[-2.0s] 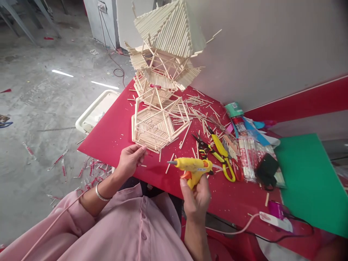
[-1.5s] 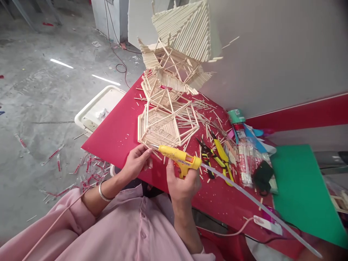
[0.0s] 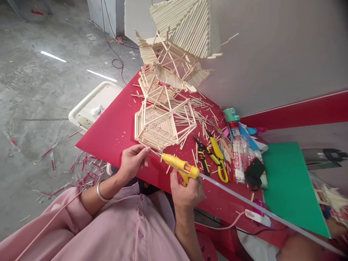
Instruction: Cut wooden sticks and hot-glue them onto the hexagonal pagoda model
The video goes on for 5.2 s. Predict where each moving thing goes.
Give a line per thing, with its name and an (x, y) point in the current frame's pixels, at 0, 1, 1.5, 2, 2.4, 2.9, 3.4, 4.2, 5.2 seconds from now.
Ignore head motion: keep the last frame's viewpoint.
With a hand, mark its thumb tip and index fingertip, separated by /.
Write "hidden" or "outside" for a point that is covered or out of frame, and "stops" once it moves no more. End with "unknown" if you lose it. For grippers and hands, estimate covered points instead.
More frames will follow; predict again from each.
yellow hot glue gun: (181, 166) (174, 171) (172, 173) (175, 170) (175, 170) (164, 154) (162, 152) (162, 153) (176, 160)
right hand: (175, 167)/(184, 169) (174, 172)/(178, 168) (175, 172)/(178, 170) (177, 170)/(179, 168) (178, 169)/(181, 166) (168, 156)/(170, 150) (167, 153)/(168, 148) (166, 153)/(167, 148) (178, 160)/(181, 157)

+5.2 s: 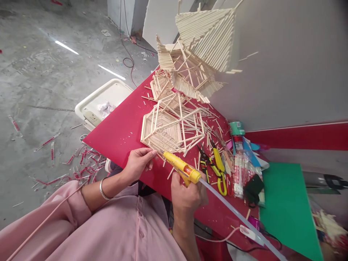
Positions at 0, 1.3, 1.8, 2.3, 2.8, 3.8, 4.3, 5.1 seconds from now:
yellow hot glue gun: (182, 167) (186, 172) (195, 176) (185, 172) (189, 175) stops
right hand: (183, 167)/(187, 165) (188, 174)/(192, 171) (188, 179)/(191, 186) (183, 178)/(191, 177) (170, 160)/(170, 158) (170, 157)/(167, 157) stops

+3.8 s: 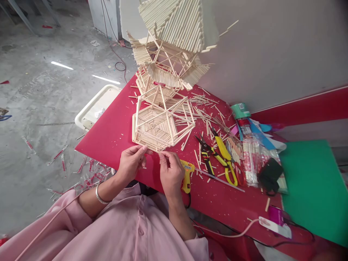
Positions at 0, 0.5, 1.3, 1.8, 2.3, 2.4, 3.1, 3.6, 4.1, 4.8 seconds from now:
left hand: (149, 145)/(150, 152) (149, 145)/(149, 153) (148, 145)/(149, 153) (149, 145)/(149, 153) (149, 145)/(149, 153) (149, 145)/(149, 153) (134, 142)/(132, 142) (135, 141)/(135, 141) stops

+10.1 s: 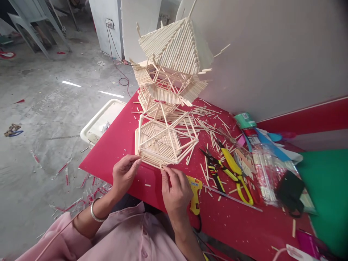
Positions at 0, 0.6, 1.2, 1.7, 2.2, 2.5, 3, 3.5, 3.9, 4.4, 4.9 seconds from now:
thin wooden stick: (204, 174) (204, 174) (204, 174) (204, 174) (204, 174) (204, 174) (204, 174) (204, 171) (206, 168) (178, 205) (177, 199)
left hand: (140, 160)/(140, 160) (133, 157)/(137, 157) (136, 168)/(134, 167) (150, 187)/(149, 185) (159, 185)/(160, 188) (163, 184)/(165, 185) (180, 183)/(183, 182) (191, 175)/(192, 174) (196, 189)/(200, 185) (177, 207)/(181, 206) (182, 206)/(177, 198)
right hand: (164, 170)/(164, 167) (159, 187)/(156, 182) (153, 188)/(151, 188) (159, 199)/(155, 201) (174, 205)/(167, 200) (210, 191)/(203, 187) (216, 178)/(210, 176) (211, 177)/(206, 174) (213, 182)/(207, 176) (213, 208)/(205, 200) (225, 182)/(227, 172)

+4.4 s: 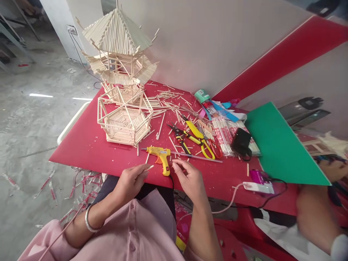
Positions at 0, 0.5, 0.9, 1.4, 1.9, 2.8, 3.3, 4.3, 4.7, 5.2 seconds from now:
thin wooden stick: (147, 170) (144, 163) (138, 162) (129, 154) (128, 149) (126, 147) (125, 147) (126, 146) (135, 148) (134, 161)
black and yellow snips: (179, 134) (179, 134) (180, 136) (225, 128) (177, 158) (148, 161) (146, 159) (145, 159) (159, 156) (162, 149)
left hand: (146, 171)/(151, 170) (145, 165)/(145, 164) (141, 162)/(141, 161) (130, 156)/(131, 159) (129, 150)/(131, 151) (127, 146)/(129, 149) (126, 146)/(129, 147) (129, 142)/(127, 149) (134, 145)/(132, 158) (138, 158)/(141, 162)
right hand: (174, 164)/(171, 161) (187, 145)/(189, 138) (181, 145)/(186, 132) (228, 128)/(207, 115) (173, 179)/(164, 163) (144, 179)/(139, 173) (142, 177)/(137, 172) (140, 177)/(136, 171) (145, 169)/(145, 162) (140, 158)/(145, 153)

